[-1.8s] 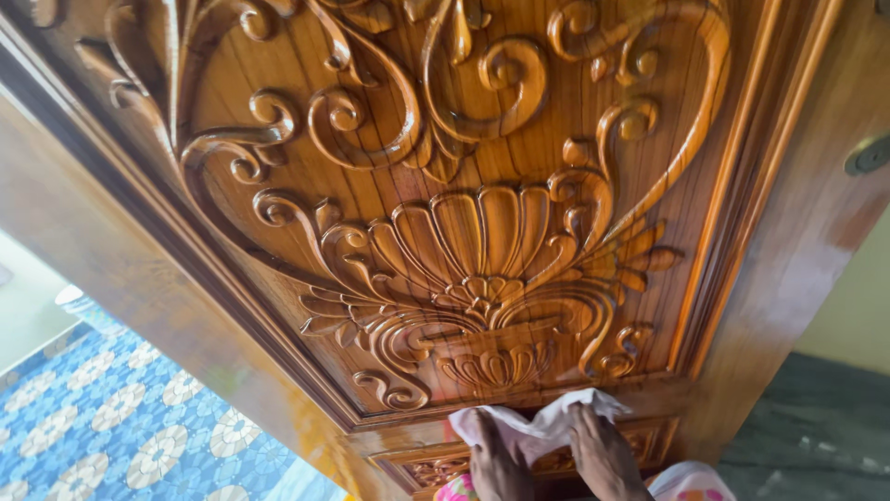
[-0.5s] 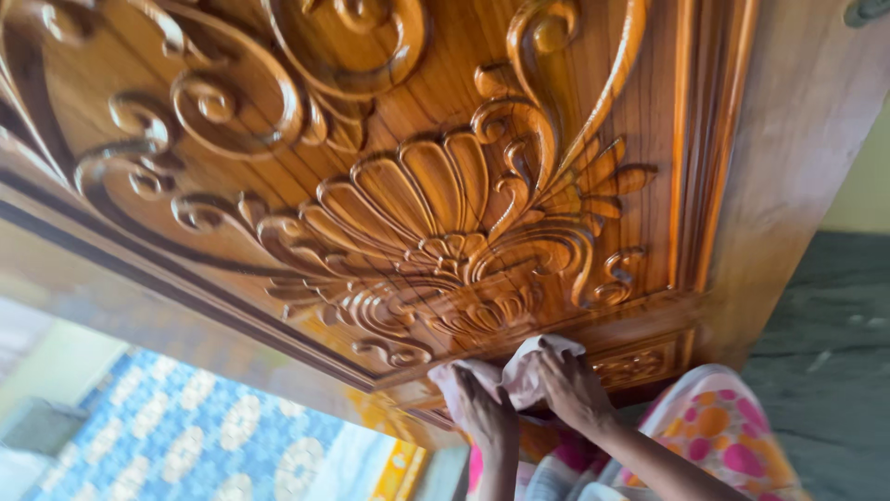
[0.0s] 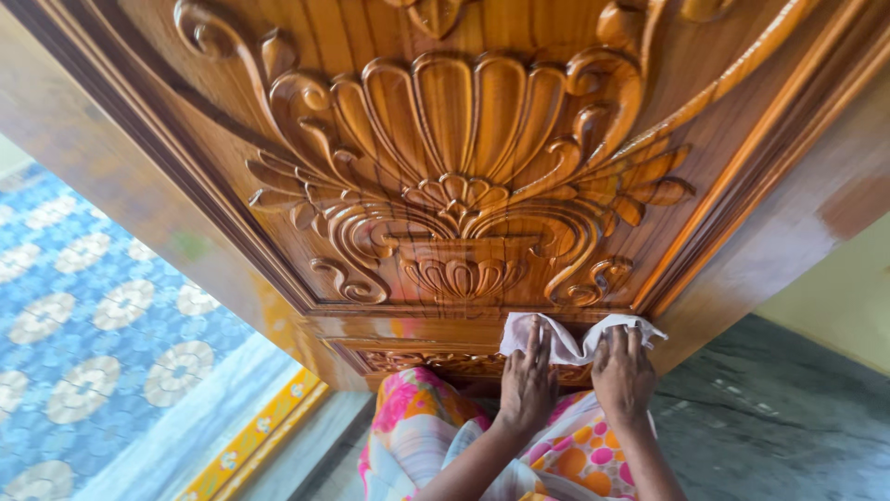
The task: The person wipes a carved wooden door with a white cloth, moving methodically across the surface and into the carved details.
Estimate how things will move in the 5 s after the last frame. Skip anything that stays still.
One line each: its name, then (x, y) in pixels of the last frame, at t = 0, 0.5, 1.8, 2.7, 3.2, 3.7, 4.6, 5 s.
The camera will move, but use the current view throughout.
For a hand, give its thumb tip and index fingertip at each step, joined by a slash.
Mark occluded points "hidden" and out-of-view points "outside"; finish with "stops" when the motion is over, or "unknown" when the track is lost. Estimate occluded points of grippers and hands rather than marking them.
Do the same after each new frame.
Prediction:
white cloth: (576, 342) (494, 333) (478, 324) (397, 331) (365, 332) (458, 325) (520, 329) (391, 334)
left hand: (554, 375)/(542, 327) (461, 355)/(435, 317) (452, 339)/(416, 309) (371, 347)/(340, 314) (342, 338)/(316, 314) (459, 340)/(441, 321) (493, 353)/(481, 316) (370, 342)/(333, 317)
right hand: (602, 342)/(617, 322) (528, 338)/(547, 329) (545, 336)/(563, 329) (451, 341)/(472, 332) (410, 343)/(423, 330) (496, 334)/(512, 325) (555, 328)/(576, 322) (432, 345)/(447, 329)

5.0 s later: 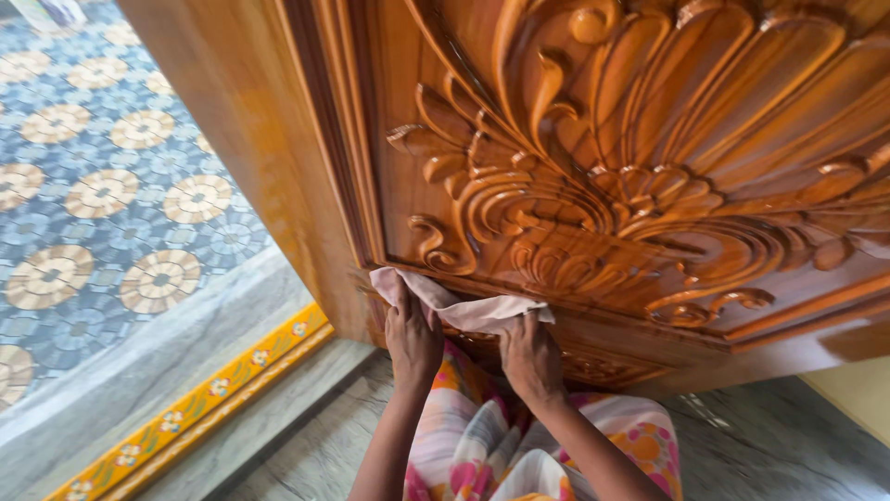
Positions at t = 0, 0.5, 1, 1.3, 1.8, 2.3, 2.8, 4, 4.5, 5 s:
white cloth: (459, 309) (441, 302) (549, 328) (624, 346) (565, 331) (446, 315) (496, 334) (757, 334) outside outside
left hand: (433, 312)/(399, 277) (431, 308)/(395, 272) (555, 352)/(525, 312) (624, 375)/(607, 331) (542, 345)/(519, 301) (431, 316)/(398, 285) (498, 348)/(467, 314) (659, 377)/(668, 334) (739, 324)/(775, 281) (740, 304)/(777, 263)
right hand: (501, 330)/(519, 317) (480, 328)/(492, 312) (575, 353)/(586, 343) (641, 362)/(648, 355) (605, 343)/(621, 333) (497, 345)/(509, 316) (530, 356)/(533, 327) (760, 297)/(822, 303) outside outside

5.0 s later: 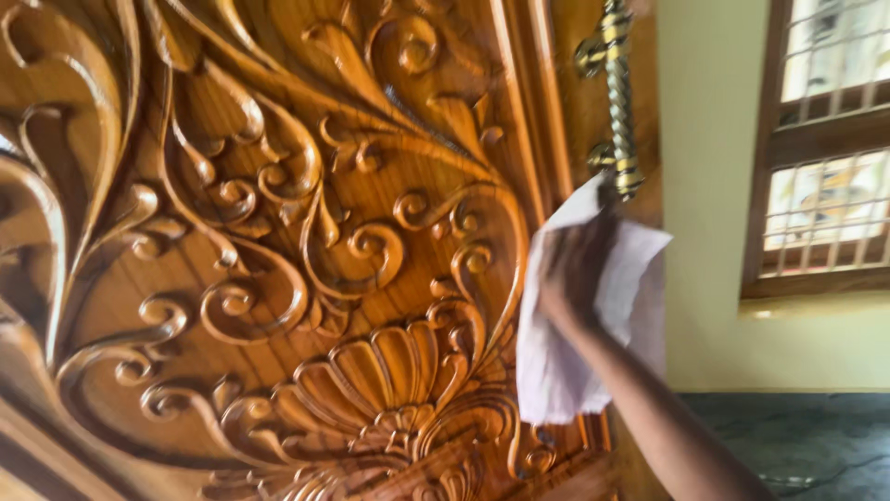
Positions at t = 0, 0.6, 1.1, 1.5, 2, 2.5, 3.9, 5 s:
white cloth: (591, 306) (561, 242) (648, 281) (650, 239) (613, 295) (567, 250) (429, 394) (438, 386)
left hand: (568, 421)/(553, 378) (502, 344)/(463, 294) (533, 350)/(500, 317) (541, 353)/(513, 320) (529, 357)/(507, 323) (613, 376)/(604, 341) (469, 402)/(432, 374) (456, 367)/(400, 359)
right hand: (549, 231)/(589, 202) (498, 231)/(499, 175) (612, 251)/(622, 223) (654, 165)/(673, 135) (596, 256)/(623, 218) (550, 248)/(539, 180) (402, 389)/(409, 327) (482, 362)/(475, 339)

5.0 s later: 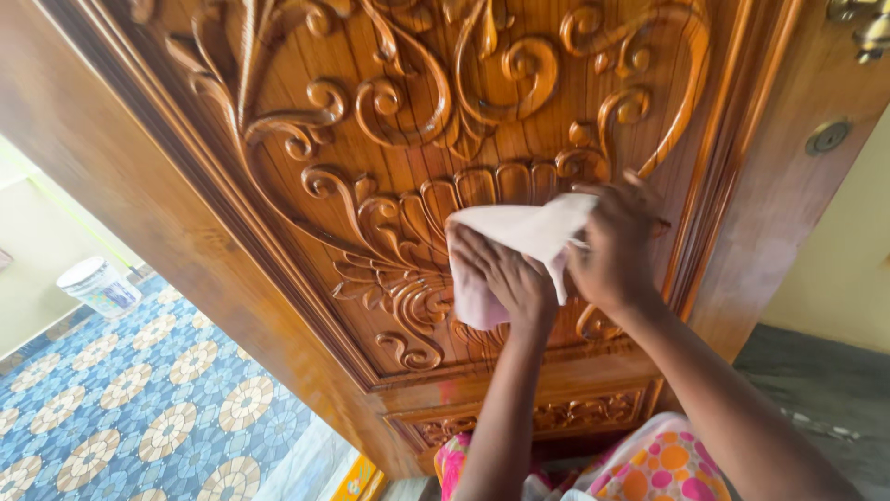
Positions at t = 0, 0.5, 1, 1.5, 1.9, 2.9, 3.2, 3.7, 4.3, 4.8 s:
white cloth: (512, 248) (546, 207) (557, 205) (558, 217) (560, 247) (463, 251) (400, 232) (395, 293) (418, 330) (474, 278)
left hand: (531, 236)/(476, 216) (573, 202)/(593, 150) (533, 209)/(555, 171) (539, 231)/(491, 201) (550, 262)/(495, 235) (451, 258)/(413, 232) (371, 237)/(317, 218) (365, 292)/(317, 289) (423, 347)/(375, 347) (469, 284)/(415, 266)
right hand: (565, 234)/(566, 210) (601, 244)/(596, 223) (580, 183)/(609, 144) (573, 206)/(628, 157) (568, 245)/(625, 200) (460, 249)/(485, 201) (382, 233)/(394, 174) (375, 297)/(379, 248) (430, 343)/(395, 326) (469, 278)/(452, 236)

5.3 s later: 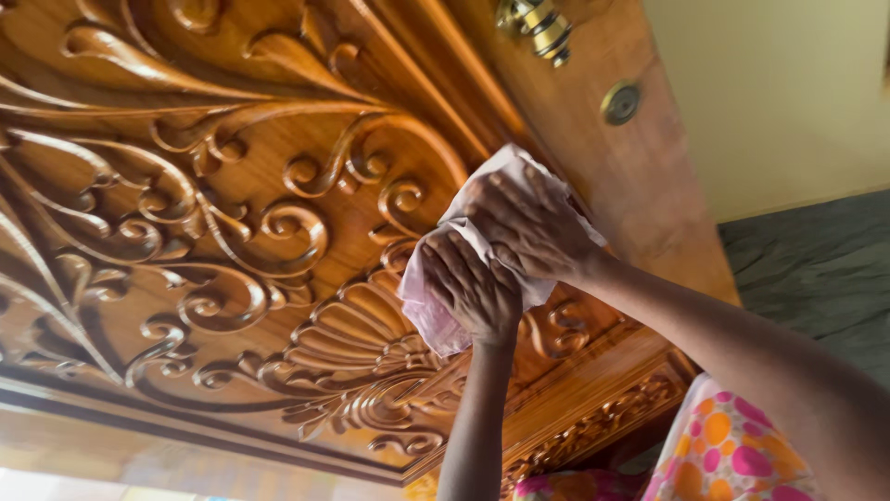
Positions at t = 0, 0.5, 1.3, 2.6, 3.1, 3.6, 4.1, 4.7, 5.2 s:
white cloth: (489, 248) (556, 213) (592, 246) (346, 345) (331, 330) (383, 275) (469, 220) (479, 182) (448, 226)
left hand: (496, 251)/(451, 232) (571, 221)/(548, 185) (612, 224)/(607, 180) (341, 359)/(305, 349) (328, 350)/(302, 338) (379, 283)/(343, 269) (463, 230)/(434, 200) (462, 156)/(439, 109) (434, 218)/(399, 187)
right hand: (487, 246)/(466, 204) (580, 204)/(585, 153) (596, 246)/(603, 208) (345, 358)/(326, 343) (344, 323)/(306, 329) (386, 284)/(363, 248) (472, 225)/(459, 183) (489, 168)/(487, 121) (453, 218)/(449, 180)

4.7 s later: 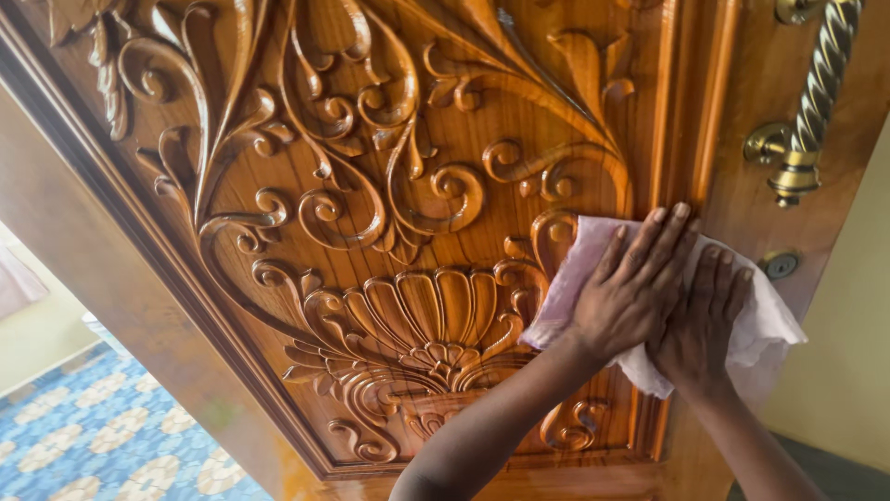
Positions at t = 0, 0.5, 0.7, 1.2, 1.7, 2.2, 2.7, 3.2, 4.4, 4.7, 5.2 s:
white cloth: (656, 306) (593, 325) (536, 340) (443, 373) (394, 386) (432, 380) (536, 364) (655, 347) (469, 351) (424, 361) (437, 366)
left hand: (672, 275)/(684, 221) (590, 310)/(582, 260) (543, 327)/(524, 279) (431, 357)/(405, 319) (360, 372)/(326, 346) (390, 371)/(340, 352) (510, 344)/(468, 306) (640, 330)/(613, 283) (439, 342)/(405, 310) (374, 383)/(327, 378) (443, 412)/(421, 368)
right hand: (661, 296)/(690, 254) (591, 318)/(614, 282) (542, 340)/(557, 301) (442, 367)/(444, 333) (377, 398)/(360, 357) (422, 378)/(405, 340) (534, 365)/(529, 317) (644, 337)/(659, 297) (452, 352)/(473, 303) (412, 380)/(406, 333) (428, 378)/(412, 343)

